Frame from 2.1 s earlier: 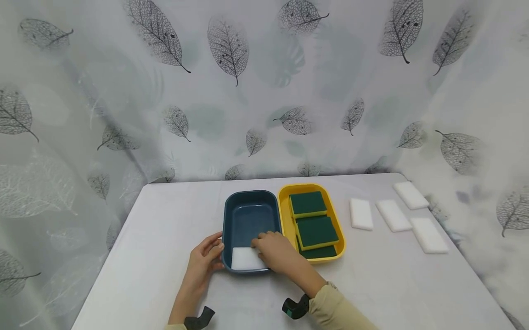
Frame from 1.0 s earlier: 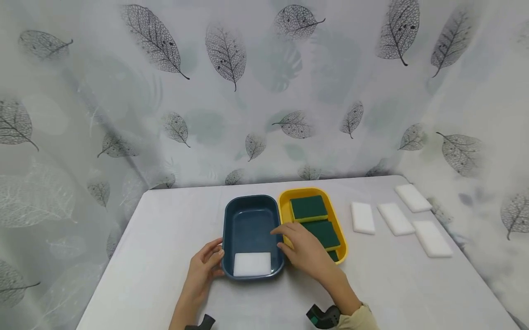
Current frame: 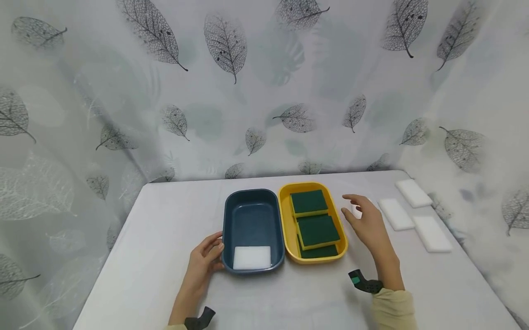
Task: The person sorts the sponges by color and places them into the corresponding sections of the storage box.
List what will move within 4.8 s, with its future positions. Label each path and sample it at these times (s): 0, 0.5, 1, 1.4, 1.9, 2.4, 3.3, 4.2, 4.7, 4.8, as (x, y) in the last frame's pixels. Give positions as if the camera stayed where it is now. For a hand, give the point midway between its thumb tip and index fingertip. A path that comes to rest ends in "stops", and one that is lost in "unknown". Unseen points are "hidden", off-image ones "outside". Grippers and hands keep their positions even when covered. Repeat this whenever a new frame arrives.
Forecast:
white sponge: (363, 212) (363, 212) (363, 211) (362, 212) (362, 202) (335, 194) (272, 211) (250, 232) (250, 237) (249, 237)
right hand: (346, 204) (360, 205) (361, 214) (362, 215) (362, 206) (337, 200) (278, 216) (256, 235) stops

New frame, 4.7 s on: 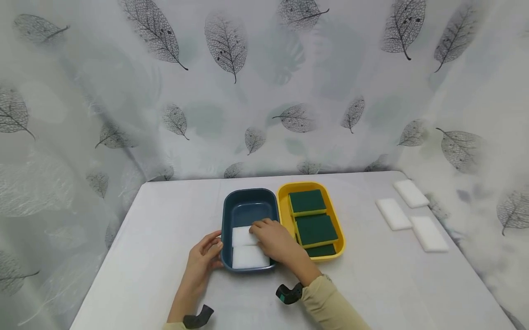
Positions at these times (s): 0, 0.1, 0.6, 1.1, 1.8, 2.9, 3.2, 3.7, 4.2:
right hand: (256, 237) (255, 237) (256, 240) (255, 239) (262, 231) (335, 205) (358, 203) (417, 213) (441, 230)

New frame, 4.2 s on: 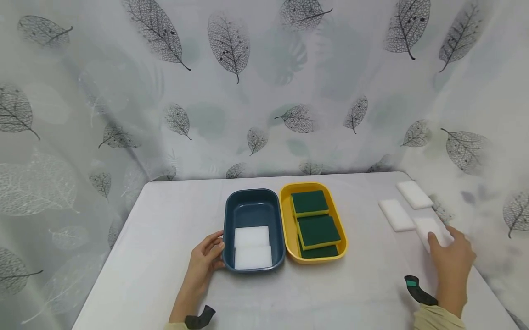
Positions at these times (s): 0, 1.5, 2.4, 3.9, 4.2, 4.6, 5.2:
white sponge: (432, 234) (436, 233) (404, 215) (318, 195) (303, 194) (286, 196) (265, 198)
right hand: (446, 232) (446, 235) (414, 217) (333, 192) (316, 189) (298, 189) (277, 192)

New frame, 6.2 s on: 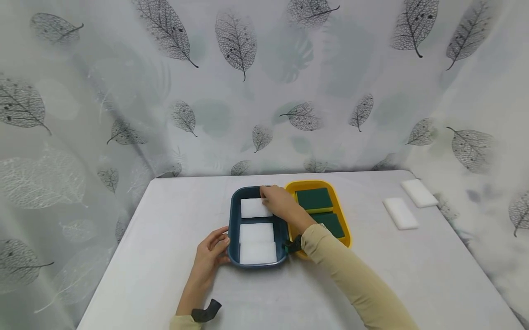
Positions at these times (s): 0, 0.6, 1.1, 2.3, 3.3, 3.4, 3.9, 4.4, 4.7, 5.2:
right hand: (264, 202) (261, 207) (260, 209) (305, 181) (373, 175) (379, 177) (407, 186) (424, 195) (423, 200) (426, 202)

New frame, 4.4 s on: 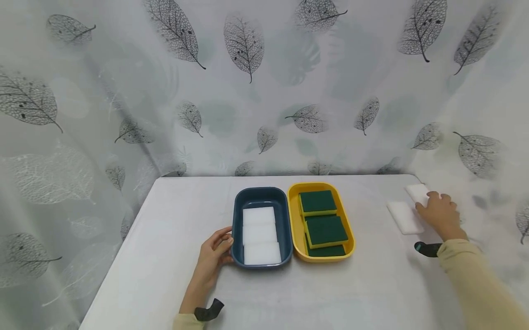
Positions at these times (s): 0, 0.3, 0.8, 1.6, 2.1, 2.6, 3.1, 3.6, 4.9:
white sponge: (422, 195) (423, 195) (424, 197) (423, 196) (399, 186) (370, 183) (343, 183) (312, 192) (265, 231)
right hand: (429, 200) (429, 205) (431, 207) (429, 203) (406, 196) (378, 194) (353, 197) (325, 204) (279, 238)

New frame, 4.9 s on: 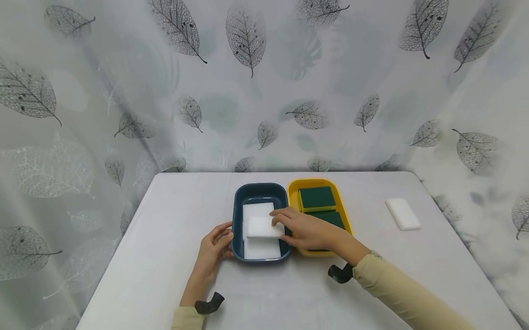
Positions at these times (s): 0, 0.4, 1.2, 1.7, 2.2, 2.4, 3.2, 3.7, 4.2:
right hand: (280, 233) (274, 238) (272, 241) (273, 236) (291, 226) (302, 220) (356, 203) (384, 203) (402, 211)

